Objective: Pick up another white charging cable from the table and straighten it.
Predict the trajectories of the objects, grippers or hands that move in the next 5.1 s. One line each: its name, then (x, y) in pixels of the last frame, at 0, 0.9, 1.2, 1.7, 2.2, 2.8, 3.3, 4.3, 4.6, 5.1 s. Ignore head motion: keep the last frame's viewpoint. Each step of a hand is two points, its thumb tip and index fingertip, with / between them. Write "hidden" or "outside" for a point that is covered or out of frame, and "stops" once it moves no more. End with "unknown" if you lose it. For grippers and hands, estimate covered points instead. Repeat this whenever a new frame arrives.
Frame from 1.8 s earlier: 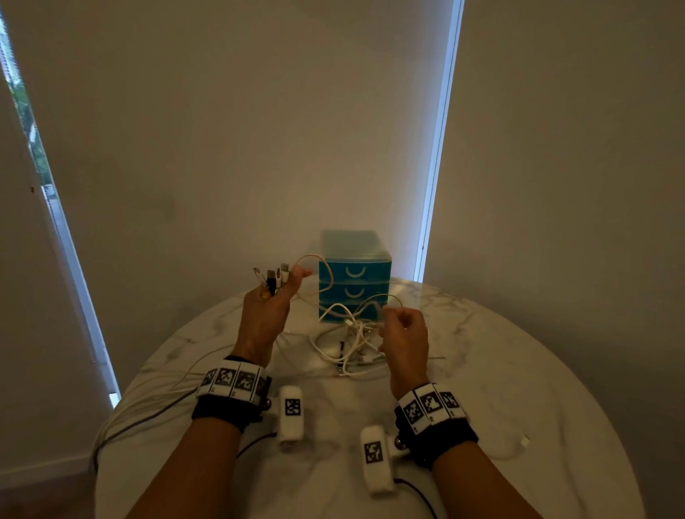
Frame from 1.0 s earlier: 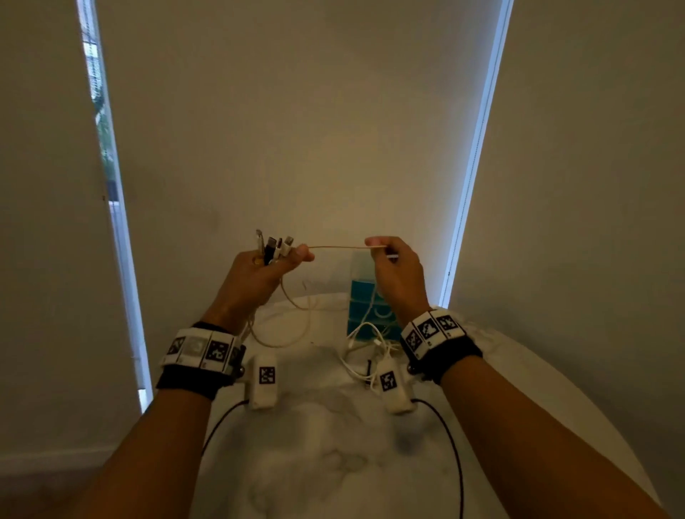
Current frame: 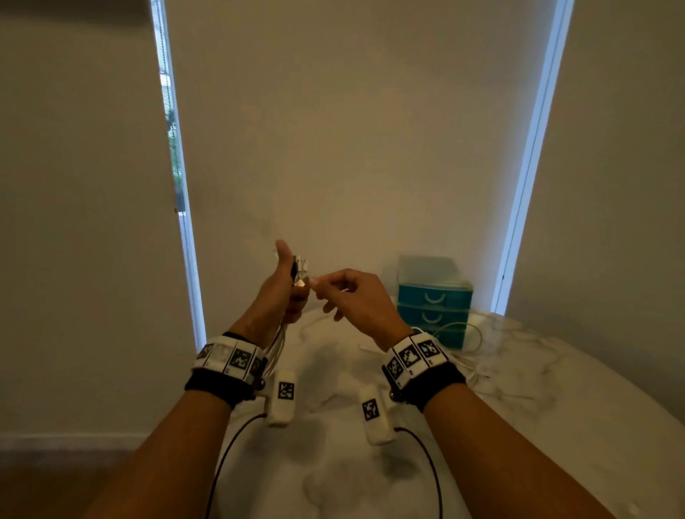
bundle of charging cables: (299, 273) (340, 288) (366, 305) (395, 346) (366, 330) (371, 319) (375, 322) (333, 308) (326, 306) (375, 321)
thick white charging cable: (425, 355) (425, 355) (425, 355) (461, 364) (449, 354) (450, 354) (429, 358) (437, 349) (437, 348) (463, 330)
left hand: (283, 239)/(299, 290) (358, 278)/(367, 307) (381, 298)/(385, 319) (422, 341)/(412, 361) (383, 323)/(389, 342) (408, 318)/(390, 301) (418, 336)/(402, 304) (351, 303)/(352, 290) (343, 301)/(350, 285) (405, 318)/(405, 312)
right hand: (314, 279)/(318, 283) (386, 288)/(385, 296) (434, 375)/(431, 373) (443, 399)/(432, 383) (445, 390)/(445, 365) (466, 328)/(458, 324) (430, 347)/(426, 331) (448, 356)/(450, 343) (448, 372)/(456, 360) (451, 340)/(458, 331)

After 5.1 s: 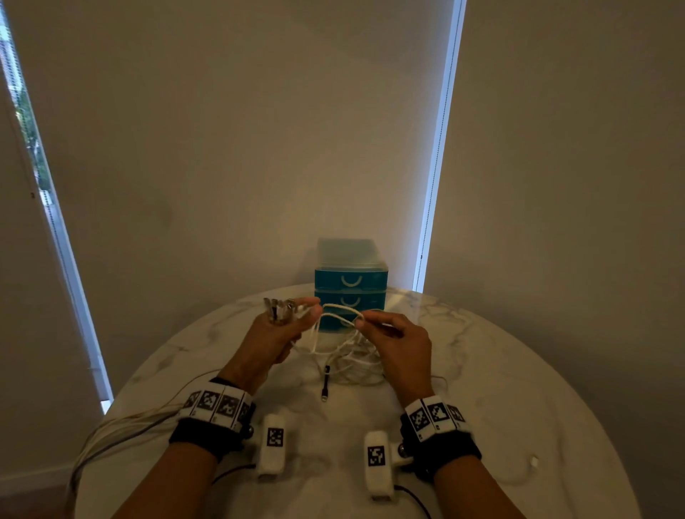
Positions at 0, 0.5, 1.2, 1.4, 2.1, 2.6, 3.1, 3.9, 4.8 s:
bundle of charging cables: (280, 311) (295, 315) (242, 298) (233, 301) (222, 308) (195, 309) (210, 308) (167, 324) (173, 320)
thick white charging cable: (337, 316) (337, 326) (346, 359) (344, 356) (355, 351) (340, 316) (345, 324) (322, 329) (318, 347)
thin white charging cable: (353, 348) (348, 334) (340, 316) (348, 319) (367, 301) (370, 296) (342, 311) (408, 312) (387, 299)
left hand: (312, 305)/(315, 298) (323, 309)/(317, 325) (267, 283)/(277, 292) (255, 284)/(266, 293) (248, 289)/(253, 304) (219, 284)/(224, 295) (231, 285)/(242, 295) (190, 305)/(199, 314) (192, 300)/(204, 308)
right hand: (362, 323)/(370, 313) (348, 337)/(351, 316) (373, 326)/(376, 331) (361, 328)/(364, 351) (397, 308)/(386, 318) (401, 310)/(424, 313) (366, 328)/(356, 344) (428, 321)/(423, 313) (415, 325)/(422, 308)

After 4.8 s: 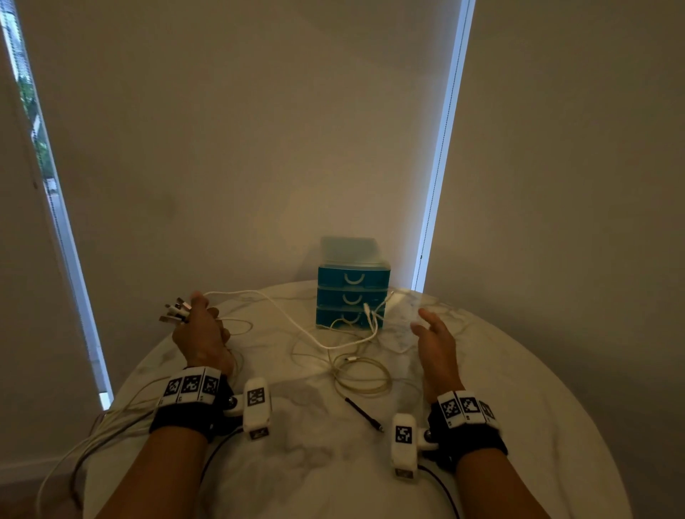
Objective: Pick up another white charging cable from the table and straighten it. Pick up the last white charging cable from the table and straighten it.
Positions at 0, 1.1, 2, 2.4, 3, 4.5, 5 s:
bundle of charging cables: (179, 312) (178, 309) (86, 218) (176, 227) (313, 265) (251, 272) (292, 291)
thick white charging cable: (321, 342) (299, 350) (290, 258) (274, 307) (342, 287) (249, 340) (166, 351)
thin white charging cable: (391, 297) (405, 354) (371, 317) (355, 326) (317, 347) stops
left hand: (198, 294)/(209, 302) (196, 290)/(209, 298) (119, 183)/(138, 199) (208, 198)/(223, 214) (351, 264)/(343, 284) (277, 271)/(268, 260) (315, 304)/(300, 292)
right hand: (417, 324)/(424, 307) (437, 287)/(424, 279) (410, 318)/(401, 310) (322, 361)/(316, 343) (358, 255)/(344, 245) (274, 259)/(271, 258) (292, 294)/(301, 277)

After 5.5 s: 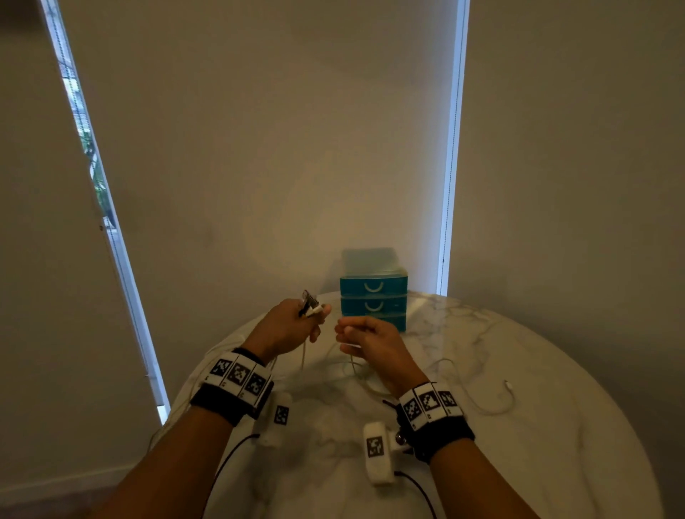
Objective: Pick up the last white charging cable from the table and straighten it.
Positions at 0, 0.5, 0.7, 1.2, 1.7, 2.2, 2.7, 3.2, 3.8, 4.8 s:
bundle of charging cables: (310, 305) (329, 317) (328, 316) (341, 333) (288, 317) (319, 326) (315, 322) (285, 315) (295, 320) (281, 310)
thick white charging cable: (220, 354) (227, 349) (242, 347) (243, 347) (242, 347) (243, 346) (241, 345) (239, 344) stops
thin white charging cable: (444, 366) (364, 318) (382, 292) (382, 286) (356, 297) (382, 312) (370, 325) (351, 299) (360, 304) (362, 340)
left hand: (328, 303)/(320, 334) (348, 319)/(340, 337) (349, 313)/(344, 333) (365, 337)/(366, 339) (311, 304)/(313, 308) (346, 320)/(349, 324) (342, 315)/(345, 325) (310, 299)/(318, 305) (323, 307)/(329, 315) (299, 290)/(307, 310)
right hand: (348, 330)/(340, 323) (376, 332)/(378, 325) (392, 318)/(397, 306) (388, 316)/(390, 308) (391, 342)/(395, 335) (410, 312)/(404, 322) (393, 321)/(381, 320) (353, 387)/(339, 374) (356, 360)/(355, 359) (385, 333)/(394, 337)

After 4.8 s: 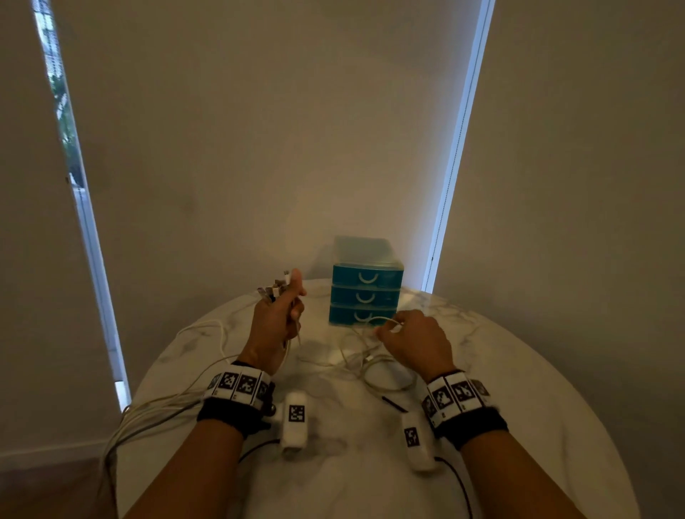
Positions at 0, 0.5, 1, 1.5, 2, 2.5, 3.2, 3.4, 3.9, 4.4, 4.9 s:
bundle of charging cables: (274, 291) (299, 304) (154, 224) (106, 184) (264, 263) (292, 284) (305, 315) (311, 316) (313, 327) (307, 333) (307, 308)
thin white charging cable: (359, 332) (390, 256) (321, 297) (116, 288) hidden hidden hidden hidden hidden hidden hidden
left hand: (295, 272)/(301, 294) (328, 293)/(326, 307) (193, 194)/(191, 219) (177, 176)/(135, 200) (298, 274)/(275, 283) (329, 286)/(319, 310) (330, 284)/(330, 275) (331, 313)/(332, 289) (322, 322)/(329, 315) (361, 315)/(360, 306) (342, 327)/(337, 344)
right hand: (380, 325)/(387, 331) (418, 192)/(399, 223) (400, 170)/(383, 190) (210, 242)/(215, 239) (273, 252)/(272, 251) (275, 349)/(273, 316) (267, 325)/(290, 353) (272, 325)/(288, 352) (274, 333)/(282, 347) (281, 338)/(289, 351) (278, 341)/(274, 353)

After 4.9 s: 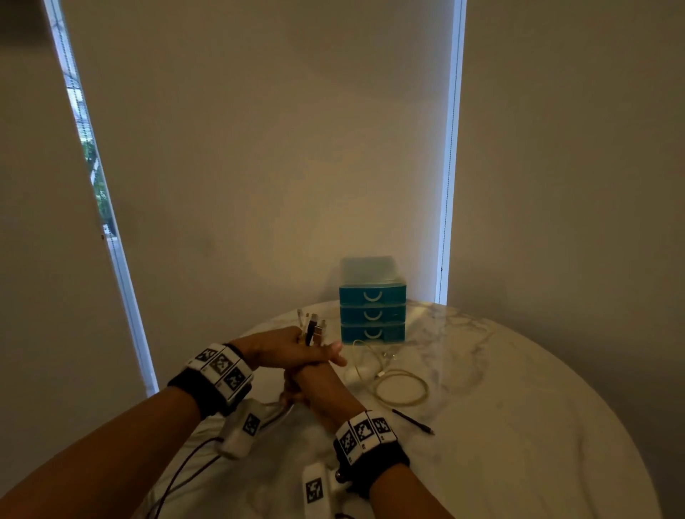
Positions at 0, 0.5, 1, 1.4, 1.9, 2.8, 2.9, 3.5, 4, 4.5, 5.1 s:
bundle of charging cables: (311, 332) (283, 292) (293, 309) (286, 301) (256, 289) (306, 315) (307, 316) (253, 298) (170, 300) (126, 291) (248, 317)
white charging cable with black tie: (399, 387) (391, 382) (390, 380) (353, 363) (355, 353) (350, 357) (350, 356) (337, 313) (330, 299) (282, 302) hidden
left hand: (343, 346)/(342, 363) (302, 288)/(304, 314) (335, 327)/(304, 330) (307, 283)/(323, 310) (275, 278)/(288, 297) (340, 322)/(328, 340) (339, 325)/(322, 344) (278, 301)/(280, 316) (198, 293)/(204, 310) (153, 284)/(160, 305) (273, 342)/(249, 348)
right hand: (289, 365)/(285, 376) (387, 359)/(382, 353) (401, 344)/(403, 343) (339, 303)/(346, 304) (338, 350)/(339, 351) (352, 342)/(349, 341) (347, 338)/(342, 340) (406, 289)/(396, 295) (478, 298)/(472, 298) (362, 257)/(353, 260) (285, 318)/(281, 316)

